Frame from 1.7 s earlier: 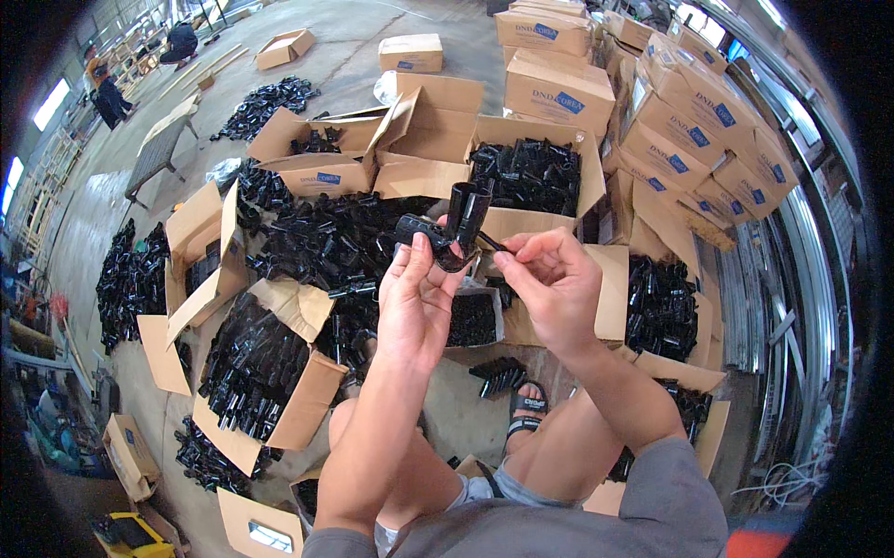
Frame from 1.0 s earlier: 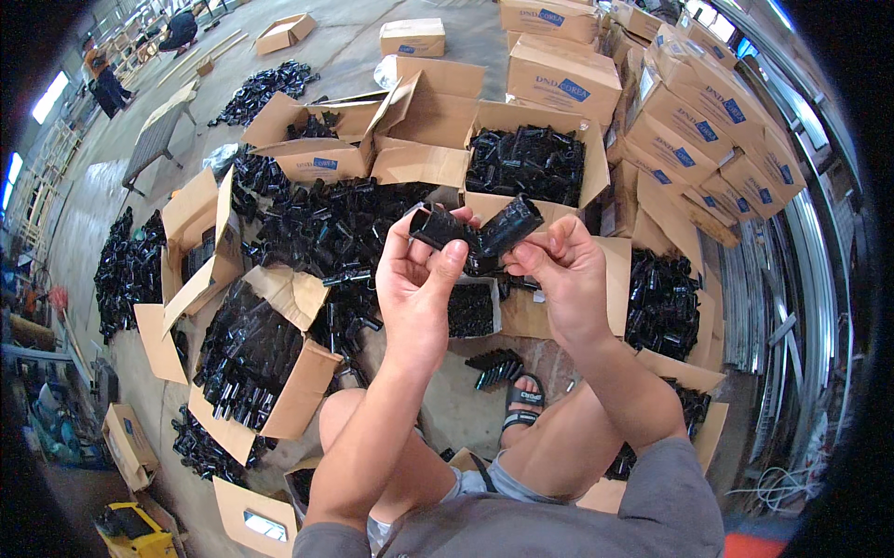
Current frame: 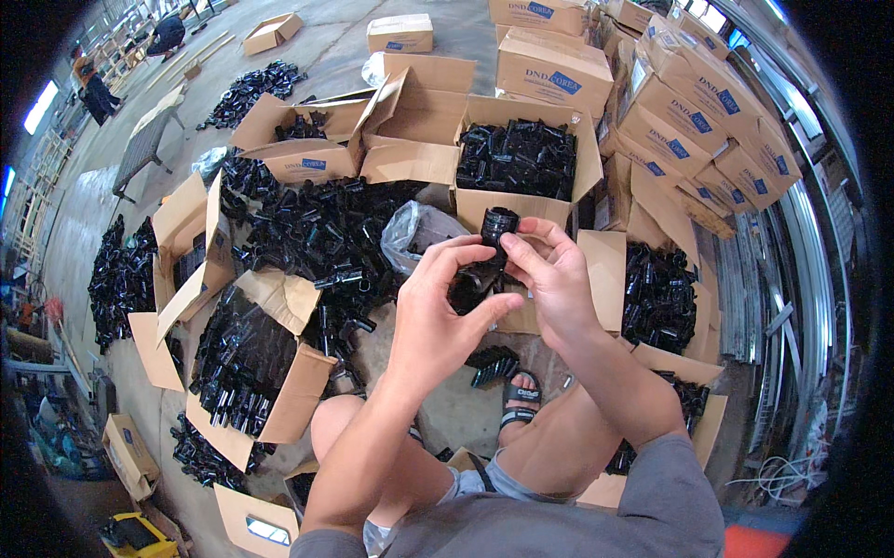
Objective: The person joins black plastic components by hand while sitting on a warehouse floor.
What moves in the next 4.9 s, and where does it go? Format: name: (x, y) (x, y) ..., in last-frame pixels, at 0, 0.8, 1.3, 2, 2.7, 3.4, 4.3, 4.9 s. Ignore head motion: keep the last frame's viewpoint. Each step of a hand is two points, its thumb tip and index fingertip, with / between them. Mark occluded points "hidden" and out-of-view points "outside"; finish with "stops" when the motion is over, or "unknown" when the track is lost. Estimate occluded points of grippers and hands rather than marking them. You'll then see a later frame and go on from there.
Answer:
black angled pipe joint: (485, 258) (479, 262) (446, 244) (447, 240) (448, 240) (443, 237) (446, 247) (458, 247)
left hand: (498, 285)/(484, 254) (457, 249)/(472, 250) (411, 235)/(429, 240) (418, 231)/(431, 234) (419, 230)/(431, 231) (411, 226)/(426, 228) (417, 234)/(421, 229) (462, 258)/(447, 239)
right hand: (511, 237)/(516, 223) (481, 236)/(479, 240) (458, 309)/(465, 310) (465, 308)/(472, 308) (468, 309)/(474, 308) (473, 309)/(479, 307) (500, 225)/(498, 213) (484, 262)/(486, 246)

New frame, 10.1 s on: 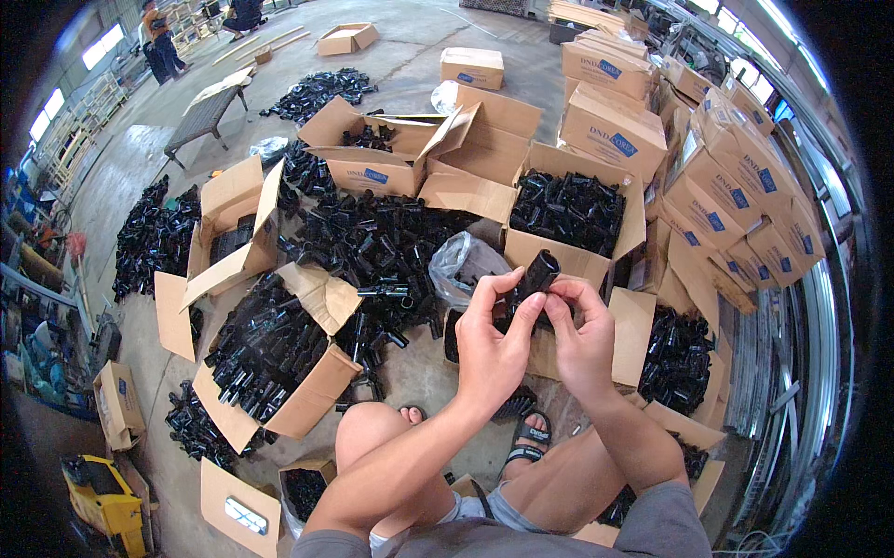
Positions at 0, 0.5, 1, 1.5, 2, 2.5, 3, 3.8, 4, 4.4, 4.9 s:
black angled pipe joint: (532, 283) (535, 284) (529, 283) (531, 283) (528, 283) (531, 282) (528, 282) (528, 282) (524, 277) (605, 333) (710, 466)
left hand: (538, 298)/(524, 281) (538, 299)/(523, 281) (534, 297)/(516, 283) (534, 298)/(519, 280) (532, 298)/(517, 282) (534, 298)/(519, 283) (531, 297)/(518, 283) (531, 291)/(520, 279) (528, 283)/(517, 274) (503, 348)/(491, 312) (420, 427)/(413, 420)
right hand: (548, 297)/(548, 291) (554, 298)/(553, 292) (546, 306)/(549, 295) (546, 301)/(550, 291) (543, 306)/(544, 296) (547, 298)/(547, 290) (544, 302)/(546, 291) (543, 295)/(545, 291) (544, 289)/(544, 289) (622, 317)/(614, 317) (719, 461)/(718, 472)

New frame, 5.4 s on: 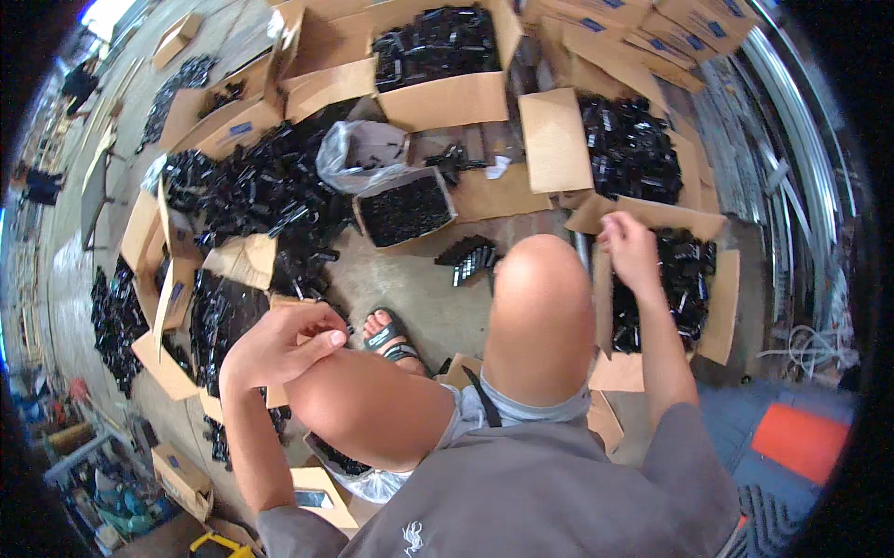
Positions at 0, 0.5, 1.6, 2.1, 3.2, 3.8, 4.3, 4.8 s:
black pipe joint half: hidden (485, 262) (374, 250) (369, 148) (414, 163) (421, 171) (416, 178) (410, 103)
black pipe joint half: (450, 162) (450, 162) (450, 162) (386, 120) (395, 137) (402, 138) (395, 144) (388, 90)
left hand: (335, 330)/(333, 327) (376, 307)/(375, 305) (373, 231)/(385, 236) (376, 160)/(376, 158) (410, 181)/(392, 166) (407, 185)/(393, 162) (397, 198)/(383, 175) (358, 99)/(354, 88)
right hand: (608, 220)/(604, 224) (494, 250)/(494, 240) (469, 177)/(468, 172) (409, 136)/(411, 135) (397, 157)/(386, 134) (404, 148)/(392, 131) (393, 149)/(386, 137) (406, 66)/(396, 72)

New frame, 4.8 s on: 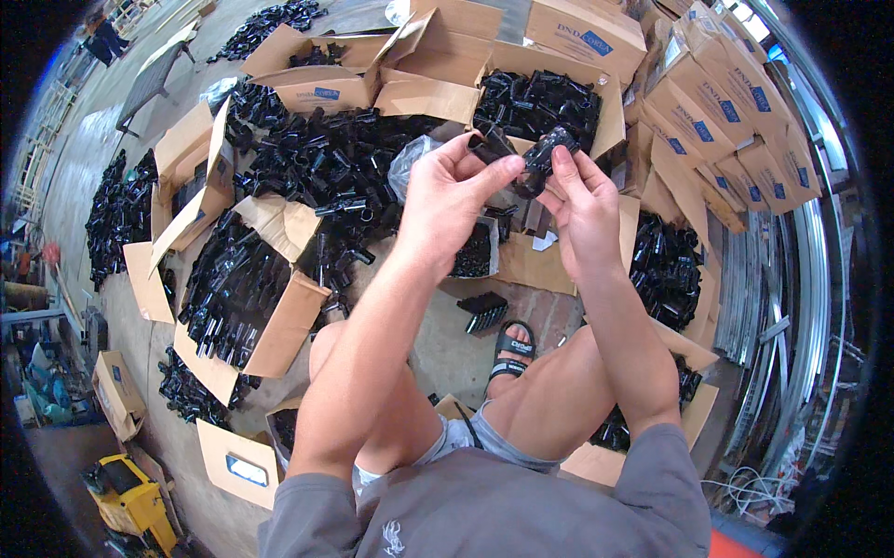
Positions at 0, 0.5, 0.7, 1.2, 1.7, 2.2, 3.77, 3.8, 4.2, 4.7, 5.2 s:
black pipe joint half: (520, 165) (413, 117) (416, 107) (469, 120) (481, 138) (419, 122) (515, 159) (516, 159) (499, 160) stops
black pipe joint half: (534, 165) (429, 111) (431, 108) (485, 119) (500, 136) (438, 113) (529, 159) (530, 158) (511, 161) stops
left hand: (512, 162)/(505, 145) (398, 99)/(412, 100) (408, 104)/(410, 114) (469, 115)/(466, 104) (480, 132)/(475, 113) (385, 113)/(403, 109) (490, 143)/(493, 126) (493, 143)/(496, 127) (476, 149)/(481, 131) (481, 151)/(472, 115) (492, 161)/(477, 115)
right hand: (557, 152)/(544, 149) (448, 221)/(452, 219) (426, 232)/(429, 226) (430, 245)/(434, 239) (428, 247)/(431, 241) (472, 137)/(463, 127) (555, 165)/(555, 158) (558, 166)/(557, 159) (539, 174)/(540, 165) (535, 168)/(526, 157) (538, 175)/(536, 161)

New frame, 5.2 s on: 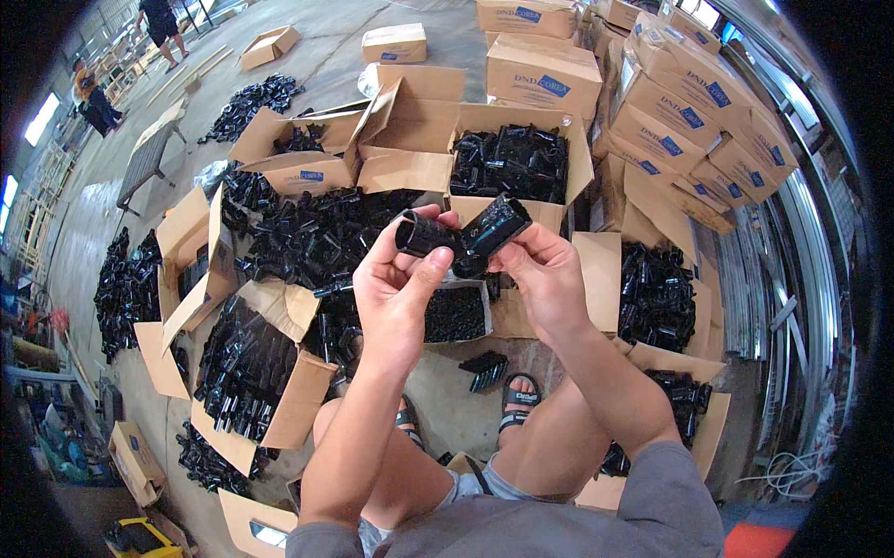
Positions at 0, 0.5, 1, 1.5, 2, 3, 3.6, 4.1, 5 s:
black pipe joint half: (460, 244) (488, 247) (460, 250) (421, 234) (411, 230) (446, 233) (457, 232) (459, 231) (453, 238)
black pipe joint half: (472, 243) (495, 239) (463, 247) (426, 236) (417, 233) (451, 233) (461, 230) (463, 230) (458, 241)
left hand: (449, 249)/(433, 207) (491, 285)/(475, 233) (438, 242)/(449, 235) (403, 225)/(399, 222) (386, 224)/(383, 221) (446, 246)/(432, 229) (459, 250)/(440, 231) (458, 253)/(437, 233) (442, 241)/(425, 218)
right hand: (499, 249)/(495, 235) (500, 236)/(488, 235) (454, 226)/(452, 223) (460, 324)/(466, 313) (461, 321)/(458, 316) (468, 251)/(467, 237) (478, 245)/(481, 241) (474, 250)/(484, 235) (463, 267)/(465, 244)

